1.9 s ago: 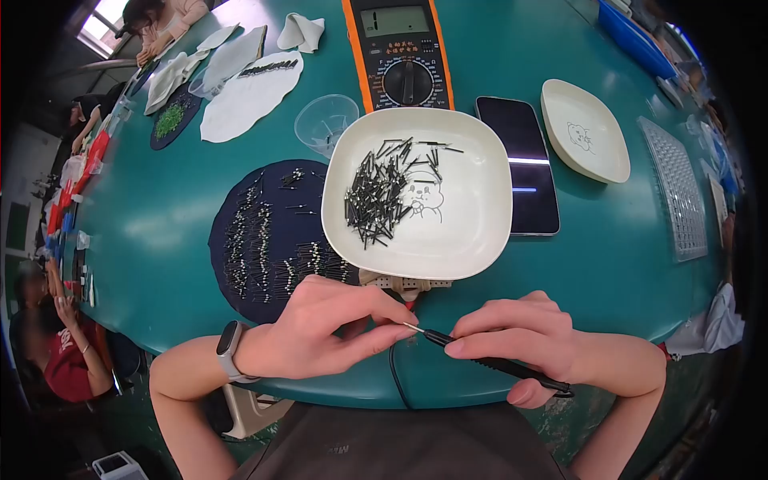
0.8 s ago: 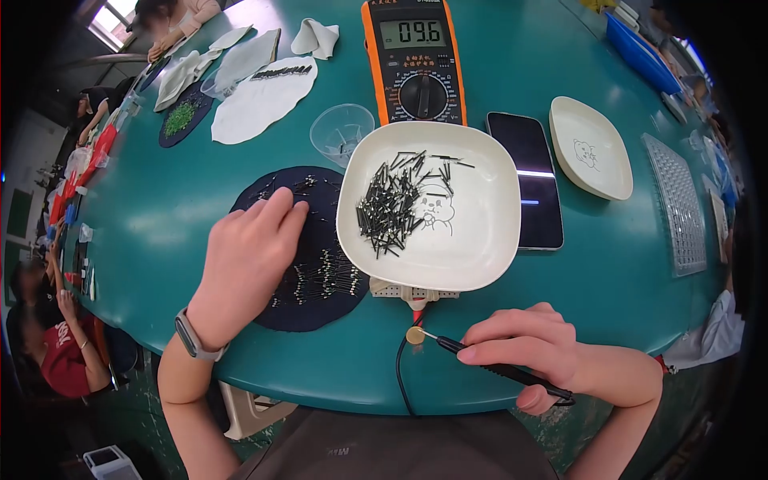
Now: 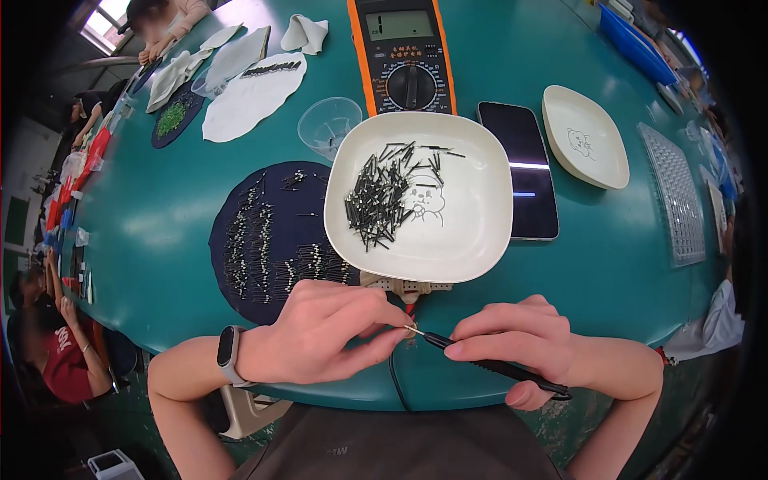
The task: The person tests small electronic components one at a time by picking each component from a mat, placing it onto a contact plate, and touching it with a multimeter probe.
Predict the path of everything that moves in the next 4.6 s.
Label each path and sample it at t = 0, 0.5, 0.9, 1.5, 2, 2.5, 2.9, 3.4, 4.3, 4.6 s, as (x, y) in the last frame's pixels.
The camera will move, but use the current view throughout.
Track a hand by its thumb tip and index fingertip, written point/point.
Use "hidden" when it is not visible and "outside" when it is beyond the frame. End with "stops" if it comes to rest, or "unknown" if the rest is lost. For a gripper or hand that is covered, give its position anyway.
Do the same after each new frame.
small black electronic component: hidden hidden hidden hidden hidden hidden hidden hidden (273, 197) (407, 337)
left hand: (398, 333)/(400, 323) (398, 334)/(400, 324) (291, 222)/(287, 213) (393, 335)/(392, 327) (397, 332)/(402, 320) (340, 262)/(323, 263) (282, 194)/(278, 183) (288, 210)/(281, 205) (276, 208)/(261, 206) (393, 339)/(404, 331)
right hand: (489, 408)/(451, 345) (498, 409)/(453, 346) (503, 408)/(454, 344) (492, 406)/(453, 342) (491, 410)/(451, 344) (504, 408)/(455, 344) (507, 408)/(456, 342) (502, 410)/(455, 344) (496, 406)/(455, 343) (494, 408)/(455, 342)

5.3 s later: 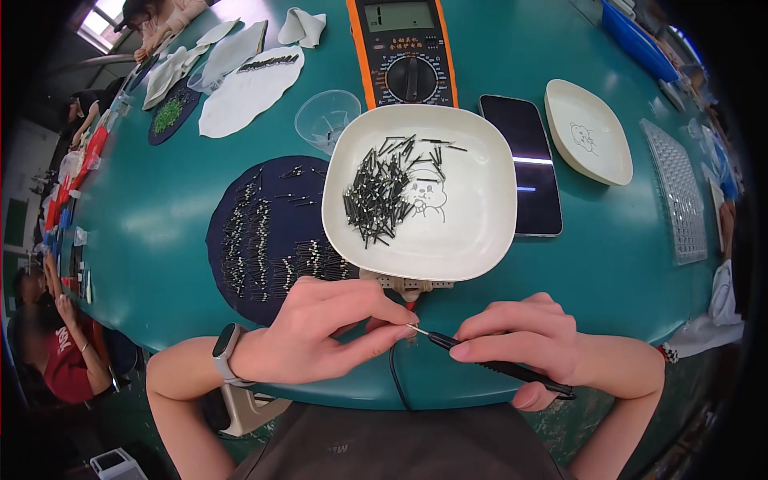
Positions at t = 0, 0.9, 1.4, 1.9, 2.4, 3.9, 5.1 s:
small black electronic component: hidden hidden hidden hidden hidden (388, 315) (407, 325)
left hand: (399, 335)/(411, 321) (277, 208)/(273, 194) (394, 328)/(401, 318) (397, 331)/(399, 322) (282, 209)/(284, 200) (374, 317)/(361, 314) (397, 333)/(402, 322)

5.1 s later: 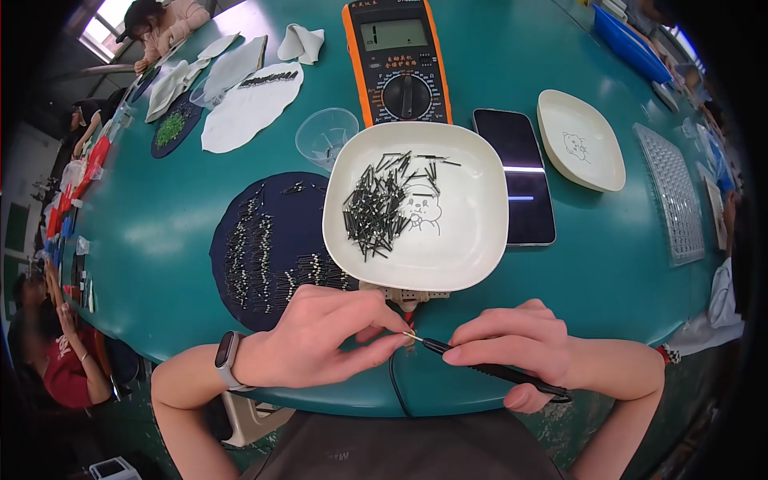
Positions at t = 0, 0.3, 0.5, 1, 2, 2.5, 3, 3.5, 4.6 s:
small black electronic component: hidden hidden hidden hidden (278, 188) (407, 335) (407, 333) hidden hidden
left hand: (397, 342)/(400, 331) (398, 342)/(402, 331) (389, 336)/(387, 326) (281, 198)/(278, 187) (270, 192)/(265, 186) (395, 341)/(402, 331) (394, 340)/(402, 326) (312, 251)/(303, 228) (397, 338)/(399, 330)

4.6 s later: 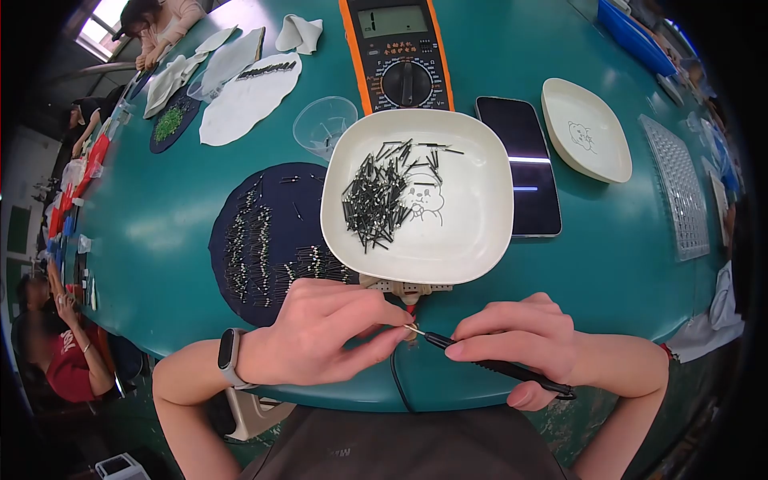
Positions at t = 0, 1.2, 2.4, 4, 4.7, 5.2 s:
left hand: (397, 332)/(399, 324) (330, 284)/(332, 270) (390, 331)/(402, 320) (391, 326)/(398, 319) (386, 326)/(388, 317) (274, 190)/(273, 183)

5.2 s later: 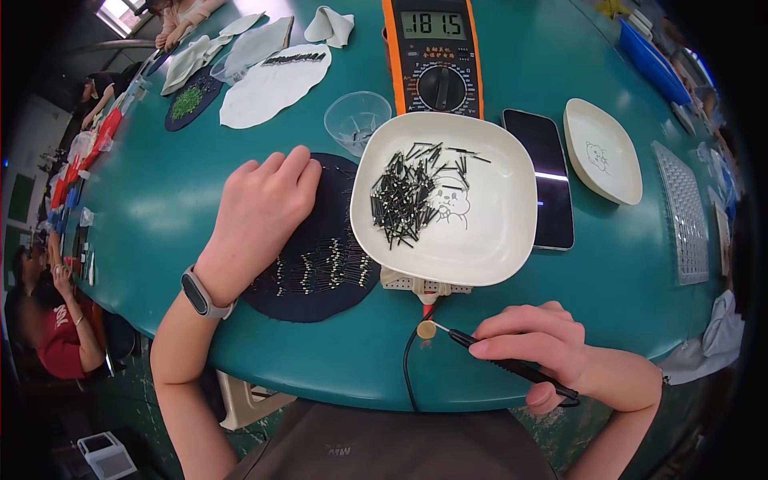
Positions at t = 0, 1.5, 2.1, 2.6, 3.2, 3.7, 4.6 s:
small black electronic component: hidden hidden hidden hidden hidden (325, 209) (427, 327)
left hand: (298, 179)/(298, 171) (335, 246)/(320, 236) (312, 263)/(315, 240) (305, 246)/(309, 231) (305, 183)/(296, 178) (312, 221)/(314, 204) (417, 338)/(417, 324)
right hand: (525, 409)/(474, 343) (516, 413)/(474, 346) (517, 410)/(473, 345) (513, 407)/(473, 343) (519, 404)/(474, 343) (514, 406)/(474, 343) (508, 416)/(473, 347)

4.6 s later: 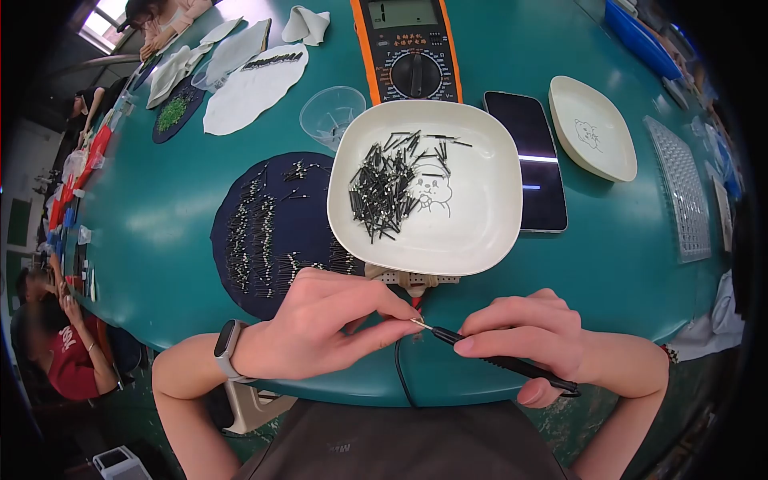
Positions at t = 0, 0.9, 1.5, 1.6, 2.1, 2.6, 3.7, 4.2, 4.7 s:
left hand: (405, 332)/(404, 319) (265, 211)/(268, 205) (400, 322)/(411, 311) (402, 324)/(409, 314) (398, 327)/(405, 317) (399, 324)/(406, 315) (391, 316)/(399, 307) (278, 205)/(276, 196) (391, 329)/(397, 321)
right hand: (501, 411)/(461, 340) (512, 405)/(465, 338) (494, 408)/(460, 338) (493, 408)/(460, 338) (512, 412)/(465, 343) (494, 400)/(459, 337) (494, 400)/(462, 336) (502, 393)/(462, 336) (496, 401)/(462, 338)

